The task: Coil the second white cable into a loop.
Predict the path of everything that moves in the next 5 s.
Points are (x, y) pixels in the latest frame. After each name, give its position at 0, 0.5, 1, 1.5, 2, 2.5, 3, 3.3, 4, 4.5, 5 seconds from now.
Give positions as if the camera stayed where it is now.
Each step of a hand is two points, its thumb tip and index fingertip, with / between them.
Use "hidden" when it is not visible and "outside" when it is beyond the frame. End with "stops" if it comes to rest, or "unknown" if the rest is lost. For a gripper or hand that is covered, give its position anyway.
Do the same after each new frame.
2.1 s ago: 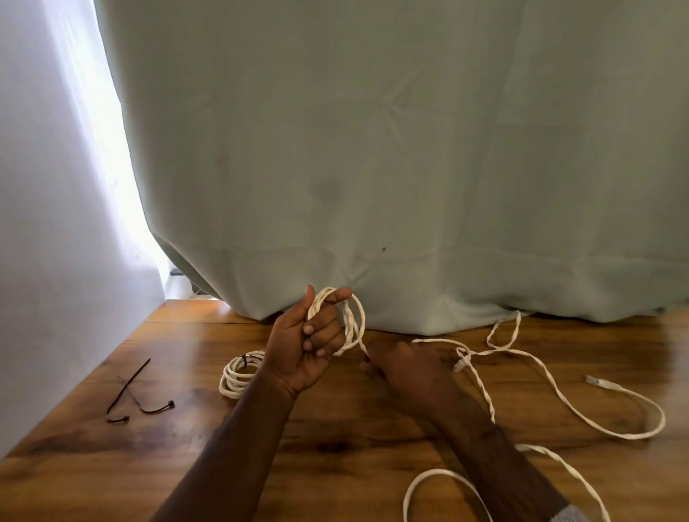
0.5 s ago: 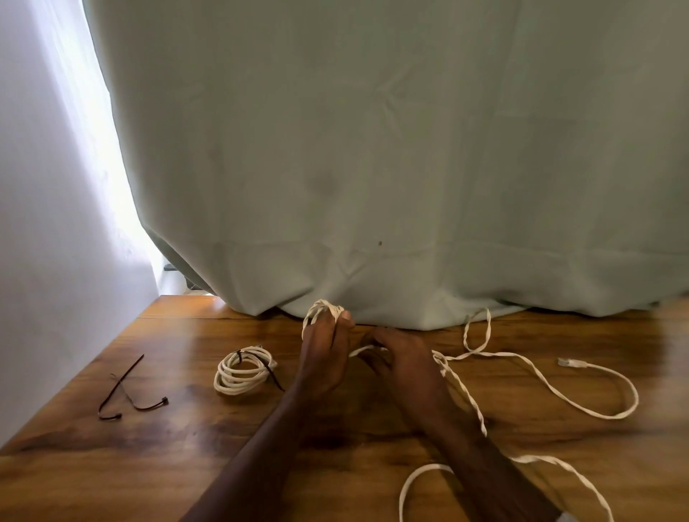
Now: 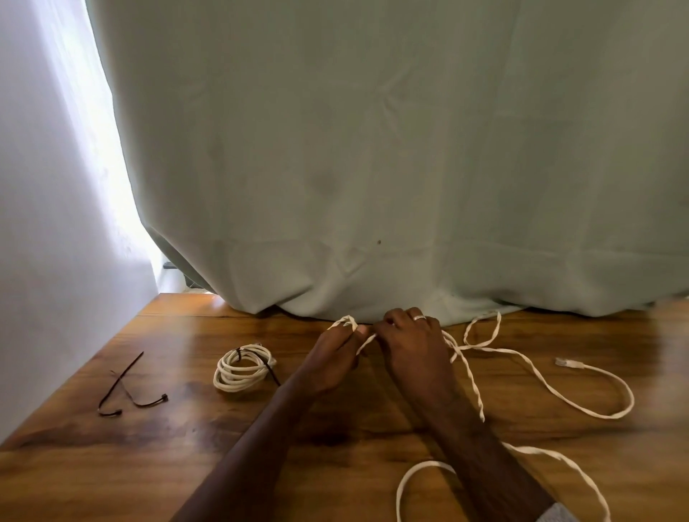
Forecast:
white network cable (second): (348, 325) (355, 332) (326, 318) (332, 319) (336, 322) (339, 320) (350, 333) (354, 333) (372, 351) (343, 316) (325, 312)
white network cable (third): (459, 349) (459, 349) (493, 350) (480, 345) stops
left hand: (362, 325)/(364, 354) (364, 324)/(364, 355) (314, 298)/(320, 335) (322, 303)/(328, 334) (330, 308)/(334, 334) (323, 301)/(341, 323) (350, 314)/(348, 352) (341, 311)/(351, 337) (361, 312)/(371, 351) (319, 287)/(365, 293) (300, 279)/(335, 280)
right hand: (383, 336)/(379, 337) (379, 332)/(386, 333) (384, 354)/(402, 327) (383, 373)/(404, 348) (399, 354)/(413, 329) (393, 350)/(406, 350) (406, 333)/(416, 321) (389, 339)/(409, 293) (384, 326)/(376, 320) (378, 333)/(371, 325) (357, 359)/(363, 361)

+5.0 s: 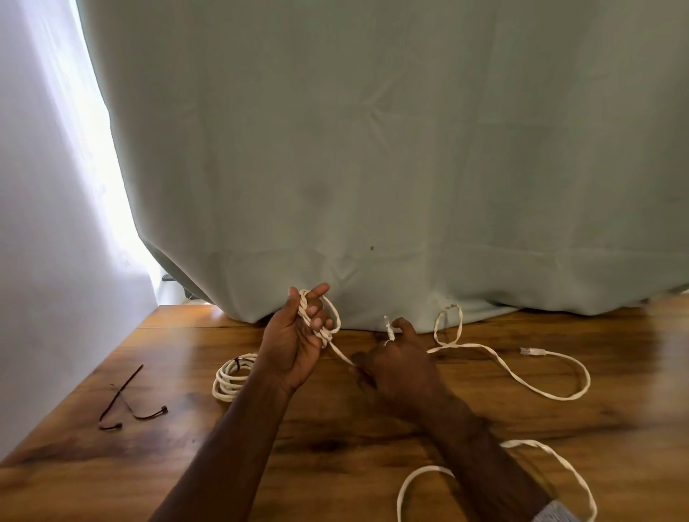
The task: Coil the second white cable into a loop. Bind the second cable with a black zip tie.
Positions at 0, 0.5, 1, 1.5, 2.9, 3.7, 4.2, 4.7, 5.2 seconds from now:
white network cable (second): (321, 320) (328, 327) (357, 345) (368, 364) (379, 361) (379, 362) (385, 361) (362, 375) (291, 404)
left hand: (295, 288)/(329, 287) (329, 307)/(344, 312) (355, 331)/(384, 341) (376, 334)/(396, 359) (377, 339)/(390, 343) (355, 317)/(379, 336) (370, 328)/(384, 359) (344, 346)/(360, 366) (265, 379)/(288, 390)
right hand: (354, 366)/(360, 367) (344, 379)/(336, 375) (355, 377)/(348, 339) (362, 375)/(353, 312) (393, 324)/(378, 335) (392, 320)/(377, 332) (400, 321)/(377, 335) (370, 324)/(364, 356) (296, 350)/(285, 377)

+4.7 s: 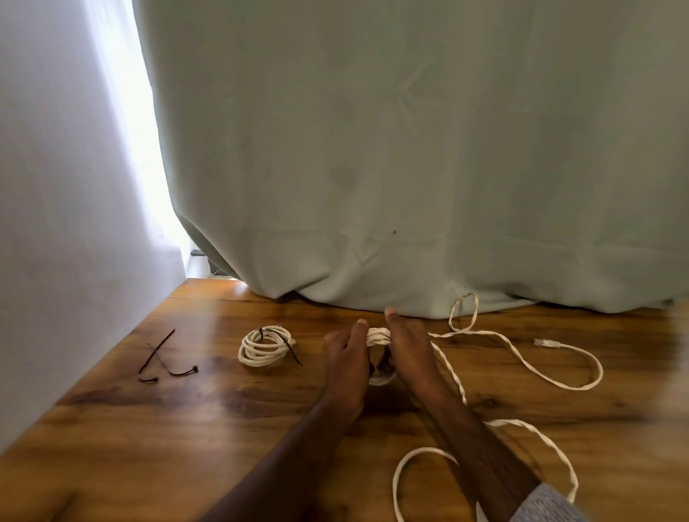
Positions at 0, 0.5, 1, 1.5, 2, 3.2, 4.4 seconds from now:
white network cable (second): (379, 350) (312, 371) (128, 388) (129, 391) (163, 377) (239, 334) (331, 383)
black zip tie: (170, 372) (170, 372) (170, 372) (170, 377) (212, 346) (294, 342) (334, 311)
left hand: (362, 322)/(377, 342) (289, 346)/(310, 357) (83, 370)/(105, 379) (77, 372)/(113, 379) (115, 361)/(144, 366) (202, 320)/(213, 322) (328, 336)/(335, 354)
right hand: (389, 304)/(381, 333) (318, 322)/(307, 347) (186, 368)/(184, 354) (192, 373)/(184, 374) (242, 345)/(237, 354) (306, 370)/(295, 365) (330, 319)/(322, 321)

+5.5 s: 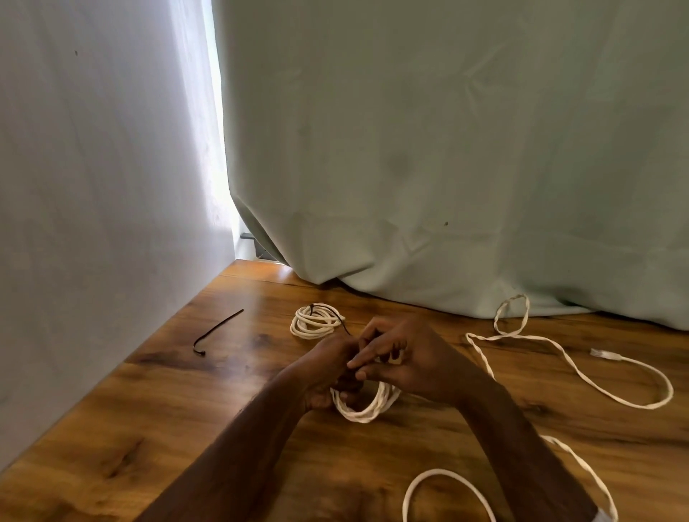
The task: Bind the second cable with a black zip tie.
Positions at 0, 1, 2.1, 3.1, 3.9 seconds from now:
white network cable (second): (365, 398) (371, 366) (368, 362) (366, 368) (367, 374)
black zip tie: hidden (381, 312) (365, 331) (364, 336) (369, 346)
left hand: (365, 344)/(378, 358) (373, 329)/(377, 331) (366, 328)/(370, 337) (365, 330)/(365, 341) (375, 332)/(380, 342)
right hand: (358, 373)/(346, 359) (377, 314)/(373, 312) (379, 326)/(379, 315) (375, 329)/(375, 317) (378, 319)/(374, 318)

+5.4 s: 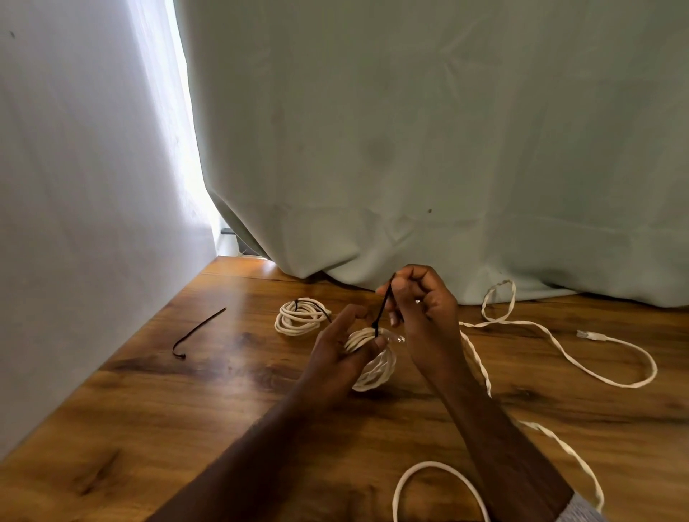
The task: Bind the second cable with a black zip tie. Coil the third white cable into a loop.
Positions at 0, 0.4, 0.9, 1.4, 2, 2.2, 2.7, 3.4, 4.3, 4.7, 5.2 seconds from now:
white network cable (second): (371, 361) (364, 357) (367, 371) (371, 360) (360, 342) (370, 358) (371, 355) (358, 361) (262, 352) stops
black zip tie: (381, 308) (375, 298) (361, 311) (380, 293) (377, 292) (380, 292) (382, 296) (354, 302) (250, 314) stops
left hand: (384, 336)/(379, 315) (368, 325)/(360, 327) (354, 316)/(356, 324) (369, 317)/(375, 322) (367, 317)/(368, 307) (366, 320)/(374, 313) (371, 327)/(378, 322) (351, 320)/(355, 323) (255, 311)/(249, 314) (289, 301)/(286, 306) (407, 415)/(402, 410)
right hand: (397, 279)/(391, 279) (370, 310)/(364, 305) (358, 315)/(353, 311) (374, 296)/(368, 307) (371, 297)/(363, 309) (376, 293)/(370, 307) (376, 296)/(369, 310) (366, 296)/(362, 292) (281, 342)/(286, 329) (309, 339)/(310, 333) (425, 387)/(421, 382)

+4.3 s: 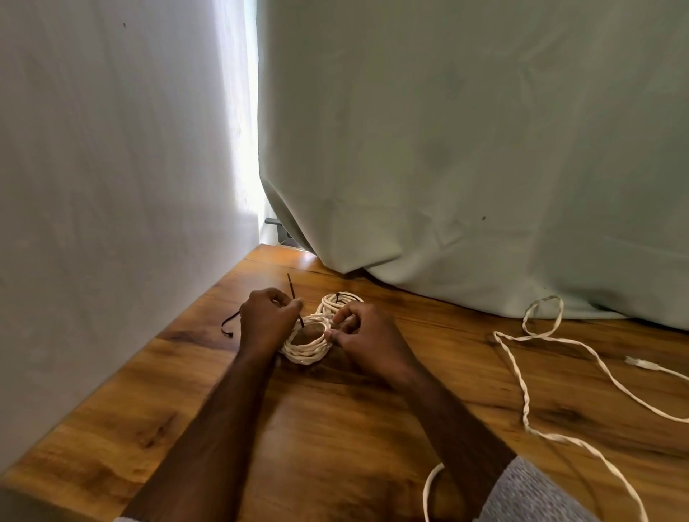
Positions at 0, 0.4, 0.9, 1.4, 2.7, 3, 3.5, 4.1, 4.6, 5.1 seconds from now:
white network cable (third): (496, 336) (496, 336) (496, 336) (525, 372) (532, 326) (476, 359) (463, 330) (464, 356) (435, 341) (435, 305)
left hand: (301, 299)/(295, 301) (337, 293)/(335, 298) (450, 417)/(444, 412) (437, 413)/(449, 394) (438, 283)/(464, 304) (426, 279)/(447, 278) (402, 258)/(411, 244) (431, 295)/(428, 309) (415, 278)/(433, 315) (430, 302)/(442, 328)
right hand: (326, 332)/(331, 319) (354, 331)/(355, 326) (471, 392)/(467, 386) (539, 458)/(543, 454) (489, 274)/(476, 287) (473, 293)/(460, 299) (408, 362)/(398, 321) (437, 317)/(414, 317) (458, 315)/(457, 341) (426, 313)/(428, 287)

